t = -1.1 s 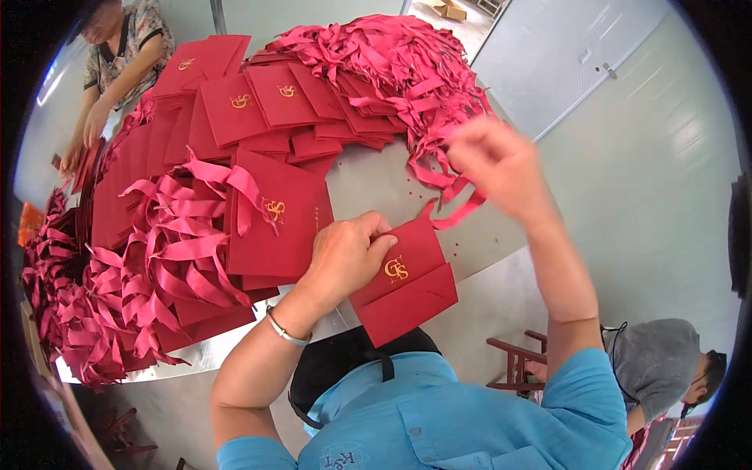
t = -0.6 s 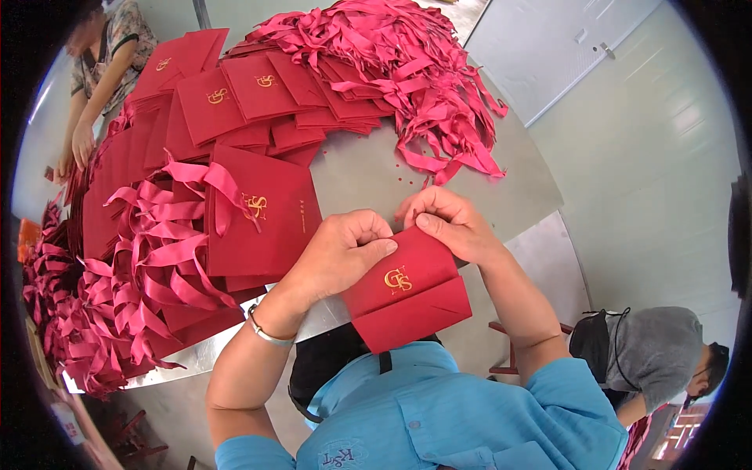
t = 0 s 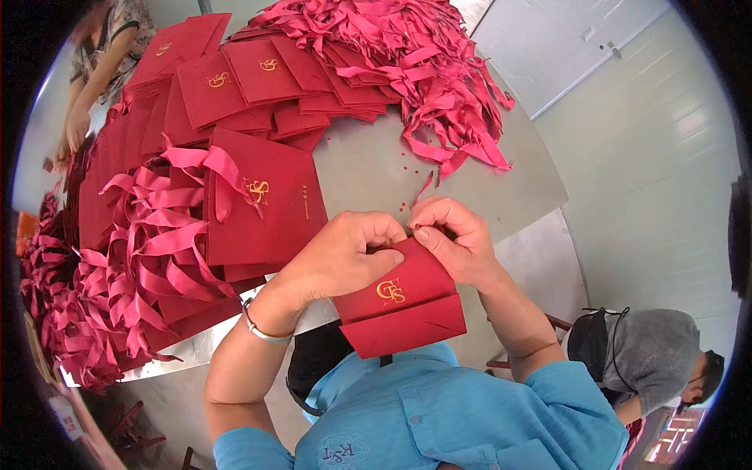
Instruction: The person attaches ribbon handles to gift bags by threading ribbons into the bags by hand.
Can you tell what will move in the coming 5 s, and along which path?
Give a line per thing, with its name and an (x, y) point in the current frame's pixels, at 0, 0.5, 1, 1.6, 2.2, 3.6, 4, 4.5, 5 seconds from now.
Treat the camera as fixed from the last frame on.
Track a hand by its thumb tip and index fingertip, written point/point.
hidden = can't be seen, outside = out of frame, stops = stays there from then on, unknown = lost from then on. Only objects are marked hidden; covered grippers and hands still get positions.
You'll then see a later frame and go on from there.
red gift bag with gold logo: (399, 300) (410, 317) (411, 321) (408, 321) (398, 306) (389, 312) (399, 314) (424, 364) (420, 370)
pink ribbon: (421, 194) (420, 196) (418, 198) (413, 200) (418, 210) (417, 213) (430, 268) (441, 347) (449, 340)
left hand: (394, 256)/(403, 252) (405, 277)/(418, 261) (403, 284)/(411, 266) (405, 275)/(406, 269) (407, 258)/(404, 255) (391, 254)/(404, 249) (403, 265)/(410, 259) (425, 332)/(424, 326) (418, 340)/(422, 336)
right hand: (417, 232)/(419, 228) (428, 238)/(424, 236) (420, 246)/(422, 241) (417, 250)/(422, 240) (435, 237)/(435, 225) (415, 261)/(413, 258) (429, 242)/(425, 237) (438, 322)/(411, 309) (428, 279)/(422, 267)

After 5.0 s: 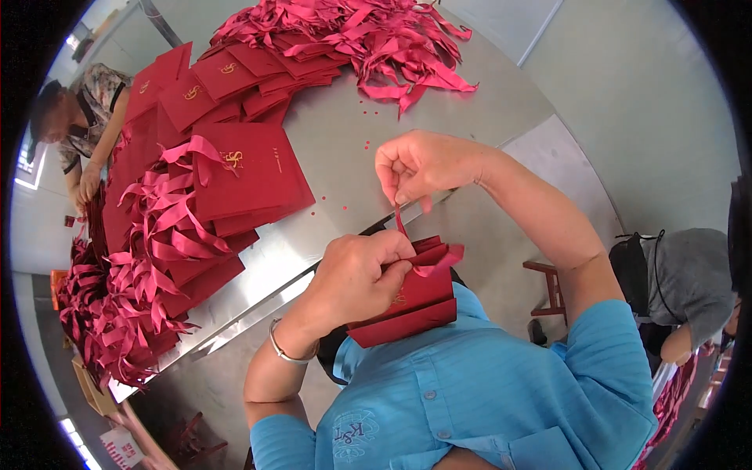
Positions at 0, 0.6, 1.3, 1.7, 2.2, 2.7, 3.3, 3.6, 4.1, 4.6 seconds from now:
red gift bag with gold logo: (409, 298) (396, 287) (392, 283) (390, 282) (386, 282) (376, 285) (372, 288) (371, 291) stops
pink ribbon: (437, 263) (413, 254) (455, 216) (443, 197) (423, 218) (360, 225) (360, 232) (357, 237) (363, 238) (364, 242)
left hand: (401, 266)/(404, 261) (384, 254)/(385, 249) (384, 243)/(384, 238) (383, 238)/(384, 231) (371, 243)/(376, 227) (351, 263)/(351, 244) (338, 283)/(346, 273) (336, 286)/(345, 280) (327, 289)/(339, 286) (331, 300)/(348, 291)
right hand: (400, 203)/(391, 192) (422, 203)/(426, 209) (479, 208)/(472, 201) (459, 183)/(461, 174) (426, 175)/(407, 161) (388, 238)/(375, 231) (384, 241)/(376, 233) (381, 243)/(374, 237) stops

